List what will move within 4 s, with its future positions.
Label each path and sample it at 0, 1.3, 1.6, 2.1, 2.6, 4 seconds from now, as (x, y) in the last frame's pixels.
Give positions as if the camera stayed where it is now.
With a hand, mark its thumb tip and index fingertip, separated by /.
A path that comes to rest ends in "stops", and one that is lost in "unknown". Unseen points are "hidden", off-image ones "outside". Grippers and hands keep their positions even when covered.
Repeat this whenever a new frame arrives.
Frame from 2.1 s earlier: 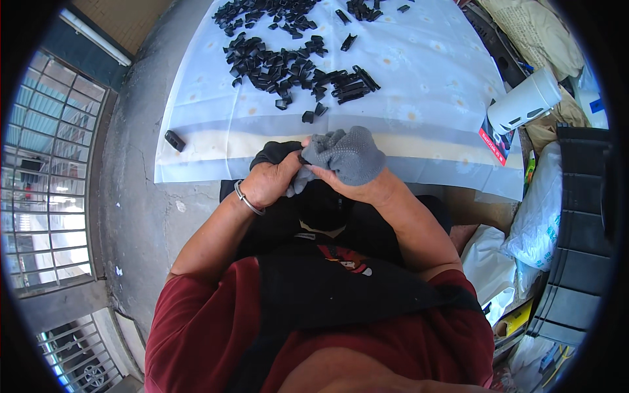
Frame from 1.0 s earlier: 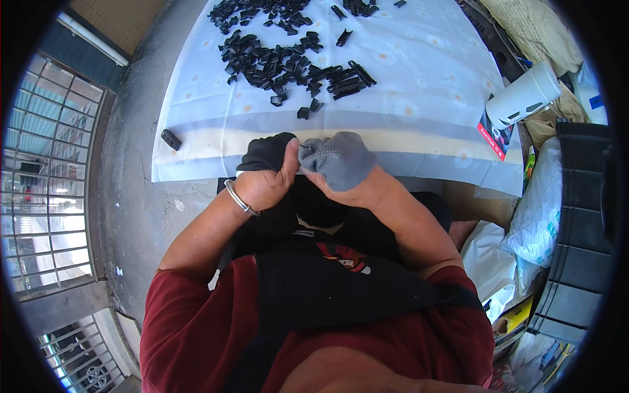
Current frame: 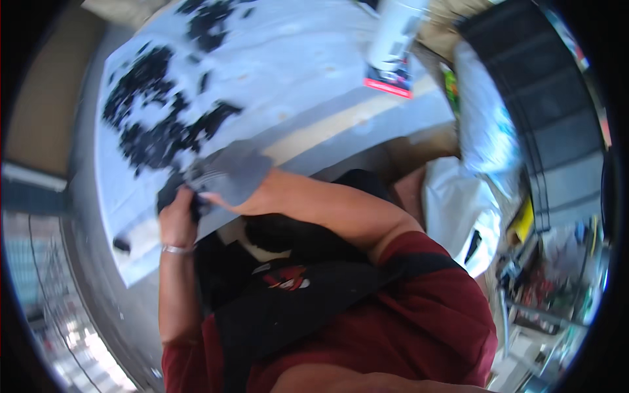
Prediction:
long black plastic clip piece: (220, 112) (220, 112) (222, 116) (224, 124) (216, 177) hidden
small black plastic cap: (189, 172) (189, 172) (189, 172) (203, 167) (184, 201) hidden
left hand: (194, 182)/(200, 182) (208, 196)/(208, 203) (203, 154)/(201, 140) (220, 162)/(212, 155) (214, 185)/(211, 177) (210, 150)/(203, 142)
right hand: (211, 186)/(201, 175) (224, 194)/(224, 182) (240, 109)/(240, 97) (245, 127)/(243, 117) (224, 184)/(222, 167) (228, 142)/(225, 131)

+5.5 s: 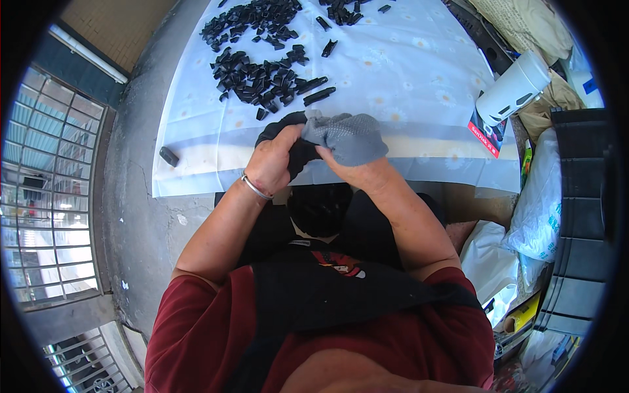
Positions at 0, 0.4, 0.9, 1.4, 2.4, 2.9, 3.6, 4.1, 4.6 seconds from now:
long black plastic clip piece: hidden (309, 147) (297, 158) (284, 170) (291, 147) hidden hidden hidden hidden
long black plastic clip piece: (319, 95) (319, 95) (319, 95) (319, 95) (319, 95) (311, 99) (303, 101) (291, 142) (290, 139)
small black plastic cap: (261, 114) (261, 114) (261, 114) (261, 114) (261, 114) (262, 112) (273, 133) (281, 139) hidden
left hand: (296, 123)/(311, 120) (293, 137)/(302, 129) (282, 172)/(285, 158) (273, 171)/(279, 162) (280, 136)/(286, 153) (262, 117)/(250, 113) (269, 133)/(266, 122) (287, 149)/(288, 138) (272, 123)/(281, 147)
right hand: (318, 147)/(318, 129) (314, 151)/(312, 131) (293, 177)/(291, 162) (295, 176)/(292, 160) (310, 165)/(304, 152) (307, 129)/(317, 117) (315, 117)/(318, 107) (292, 154)/(298, 142) (310, 152)/(306, 142)

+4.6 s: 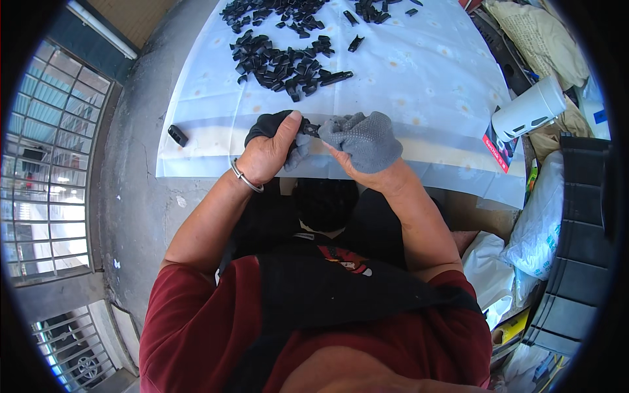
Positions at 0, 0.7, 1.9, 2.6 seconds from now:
long black plastic clip piece: (337, 78) (337, 78) (319, 116) (301, 133)
small black plastic cap: (295, 96) (295, 96) (299, 126) (290, 131)
left hand: (295, 112)/(300, 136) (301, 110)/(307, 140) (297, 123)/(289, 98) (283, 115)/(297, 140)
right hand: (330, 145)/(327, 135) (333, 148)/(329, 140) (321, 127)/(322, 107) (319, 144)/(318, 130)

